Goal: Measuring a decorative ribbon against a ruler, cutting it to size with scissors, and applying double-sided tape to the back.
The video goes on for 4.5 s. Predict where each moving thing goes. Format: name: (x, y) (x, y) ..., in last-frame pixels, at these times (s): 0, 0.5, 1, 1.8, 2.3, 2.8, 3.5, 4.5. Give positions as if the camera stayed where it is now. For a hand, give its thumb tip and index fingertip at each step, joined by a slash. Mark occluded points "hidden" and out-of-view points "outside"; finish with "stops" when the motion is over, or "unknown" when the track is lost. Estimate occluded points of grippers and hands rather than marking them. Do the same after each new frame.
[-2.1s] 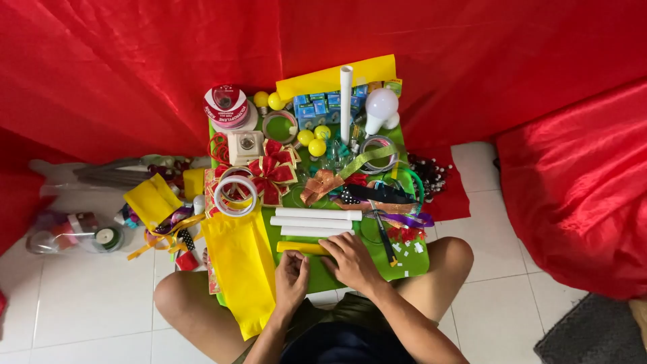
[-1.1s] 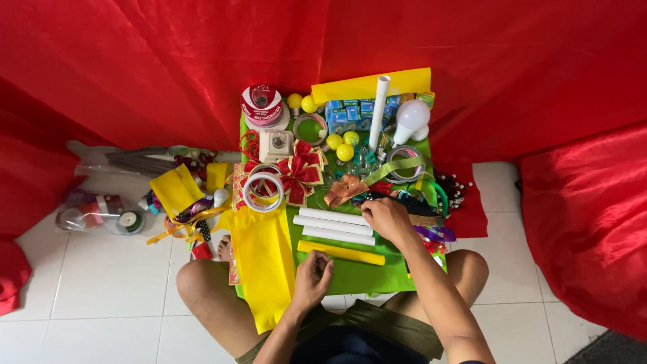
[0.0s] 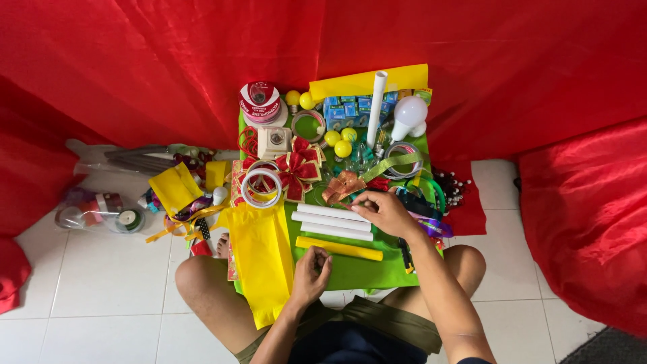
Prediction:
orange glitter ribbon strip: (366, 203) (358, 216) (363, 264) (372, 246) (368, 257) (382, 251) (461, 268) (436, 277)
yellow wrapped tube: (339, 249) (339, 249) (339, 249) (339, 249) (339, 249) (339, 249) (339, 246) (340, 265)
left hand: (330, 257)/(325, 260) (332, 259)/(328, 258) (358, 274)/(313, 251) (347, 292)/(354, 292) (352, 294)/(358, 296) (357, 290)/(354, 274) (347, 249)/(357, 245) (343, 273)/(347, 257)
right hand: (354, 209)/(353, 209) (363, 216)/(362, 213) (375, 251)/(374, 250) (391, 207)/(391, 204) (381, 214)/(384, 213) (407, 210)/(412, 206) (480, 249)/(484, 244) (438, 253)/(438, 248)

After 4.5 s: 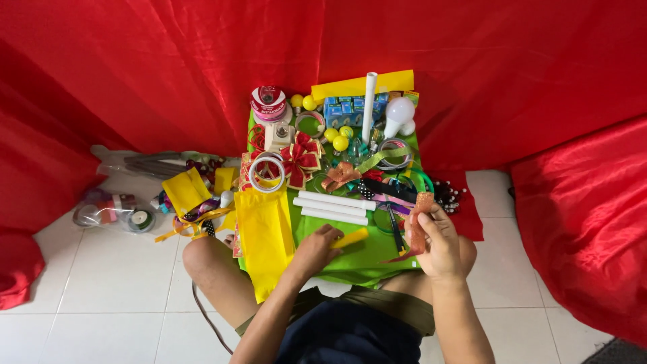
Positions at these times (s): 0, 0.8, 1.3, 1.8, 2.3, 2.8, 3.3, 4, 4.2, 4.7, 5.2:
orange glitter ribbon strip: (416, 229) (413, 227) (361, 238) (351, 227) (326, 238) stops
yellow wrapped tube: (336, 244) (333, 225) stops
white double-sided tape roll: (267, 174) (267, 174) (267, 174) (267, 174) (267, 174) (267, 174) (267, 174) (266, 169) (288, 185) (358, 263) (352, 251)
left hand: (338, 252)/(342, 237) (343, 241)/(349, 223) (361, 283)/(360, 265) (323, 268)/(324, 255) (282, 242)/(284, 231) (277, 226)/(273, 215) (279, 201)/(276, 192) (273, 185)/(274, 183) (287, 210)/(290, 207) (335, 278)/(347, 261) (332, 259)/(333, 243)
right hand: (420, 217)/(420, 213) (415, 221)/(415, 217) (367, 219)/(369, 213) (373, 207)/(377, 207) (363, 246)/(366, 232) (365, 247)/(364, 235) (369, 242)/(368, 238) (393, 236)/(390, 232) (383, 241)/(381, 235) (369, 266)/(363, 248) (360, 270)/(361, 242)

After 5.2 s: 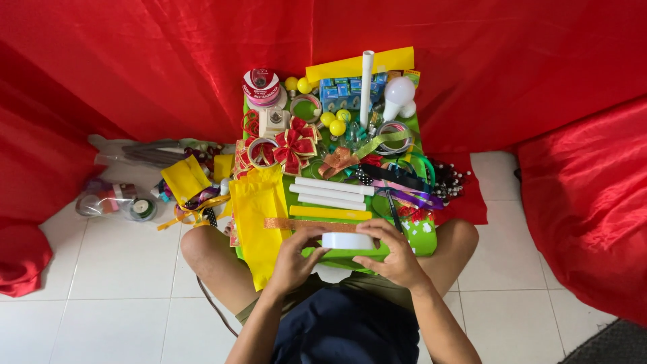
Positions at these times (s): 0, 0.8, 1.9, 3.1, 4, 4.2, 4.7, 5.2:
white double-sided tape roll: (348, 241) (342, 244) (347, 233) (344, 235) (345, 237) (347, 240) (357, 267) (332, 241)
left hand: (328, 249)/(328, 232) (325, 256)/(325, 239) (334, 249)/(331, 238) (326, 241)/(327, 240) (323, 237)/(323, 236) (325, 240)/(324, 237) (348, 279)/(352, 267) (333, 263)/(326, 252)
right hand: (356, 260)/(357, 231) (352, 256)/(349, 229) (347, 255)/(356, 241) (341, 256)/(347, 243) (339, 258)/(344, 244) (344, 257)/(348, 243) (367, 273)/(358, 258) (394, 229)/(404, 227)

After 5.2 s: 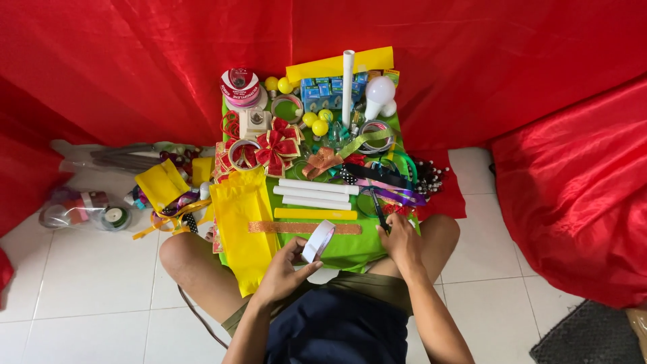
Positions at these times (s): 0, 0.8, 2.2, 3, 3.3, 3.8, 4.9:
white double-sided tape roll: (318, 242) (312, 238) (303, 235) (294, 236) (296, 236) (305, 233) (332, 229)
black-handled scissors: (380, 213) (386, 212) (370, 205) (362, 201) (361, 182) (360, 205) (362, 215)
teal ribbon loop: (369, 203) (377, 201) (361, 196) (365, 191) (369, 164) (353, 164) (353, 164)
left hand: (320, 264)/(313, 253) (315, 261)/(307, 251) (309, 258)/(299, 248) (301, 256)/(292, 249) (302, 256)/(293, 249) (311, 255)/(304, 251) (329, 249)/(331, 247)
right hand: (379, 226)/(388, 224) (386, 219)/(388, 219) (362, 222)/(370, 207) (365, 205)/(367, 203) (368, 181)/(372, 182) (346, 221)/(355, 226) (338, 233)/(353, 233)

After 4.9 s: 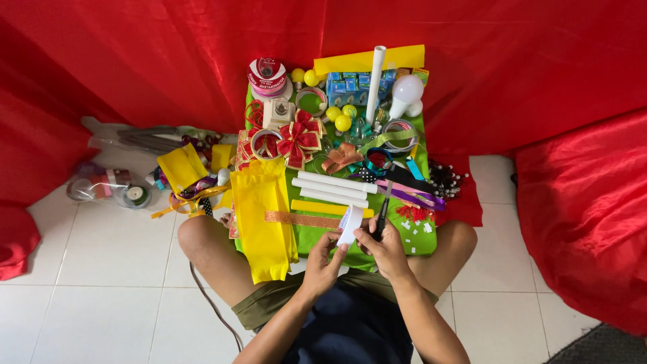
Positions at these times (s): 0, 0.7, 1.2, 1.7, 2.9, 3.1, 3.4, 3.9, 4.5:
white double-sided tape roll: (350, 225) (348, 227) (318, 208) (319, 209) stops
black-handled scissors: (382, 213) (384, 207) (374, 241) (360, 244) (351, 243) stops
left hand: (345, 245)/(347, 243) (347, 253)/(349, 238) (321, 236)/(322, 219) (326, 238)/(324, 227) (332, 243)/(328, 225) (332, 241)/(327, 225) (331, 239)/(326, 226) (334, 238)/(327, 227) (338, 239)/(330, 228)
right hand: (355, 230)/(371, 230) (358, 224)/(372, 225) (379, 247)/(371, 242) (368, 254)/(367, 241) (357, 249)/(351, 237) (357, 248)/(350, 238) stops

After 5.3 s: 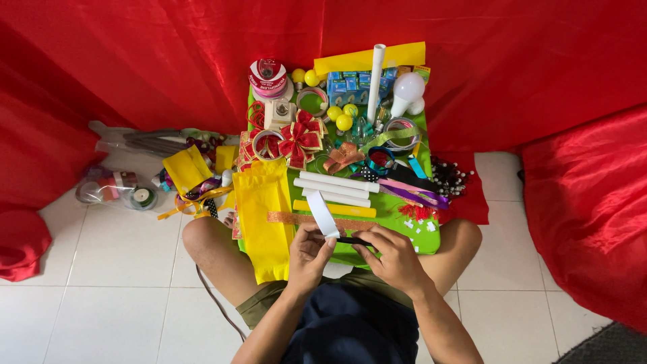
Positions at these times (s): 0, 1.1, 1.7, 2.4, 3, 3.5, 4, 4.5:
white double-sided tape roll: (321, 214) (318, 212) (321, 214) (317, 210) (291, 206) (277, 191) (290, 191) (286, 190)
black-handled scissors: (349, 240) (354, 239) (351, 236) (350, 232) (388, 221) (395, 263) (498, 339) (379, 234)
left hand: (341, 239)/(333, 228) (336, 238)/(327, 229) (335, 238)/(327, 230) (334, 234)/(325, 227) (305, 224)/(300, 214) (293, 210)/(287, 199) (312, 210)/(301, 196) (325, 234)/(322, 223)
right hand: (355, 244)/(350, 235) (359, 242)/(356, 234) (357, 240)/(356, 232) (355, 235)/(353, 228) (387, 228)/(389, 226) (399, 262)/(390, 273) (468, 311)/(456, 326) (361, 249)/(373, 250)

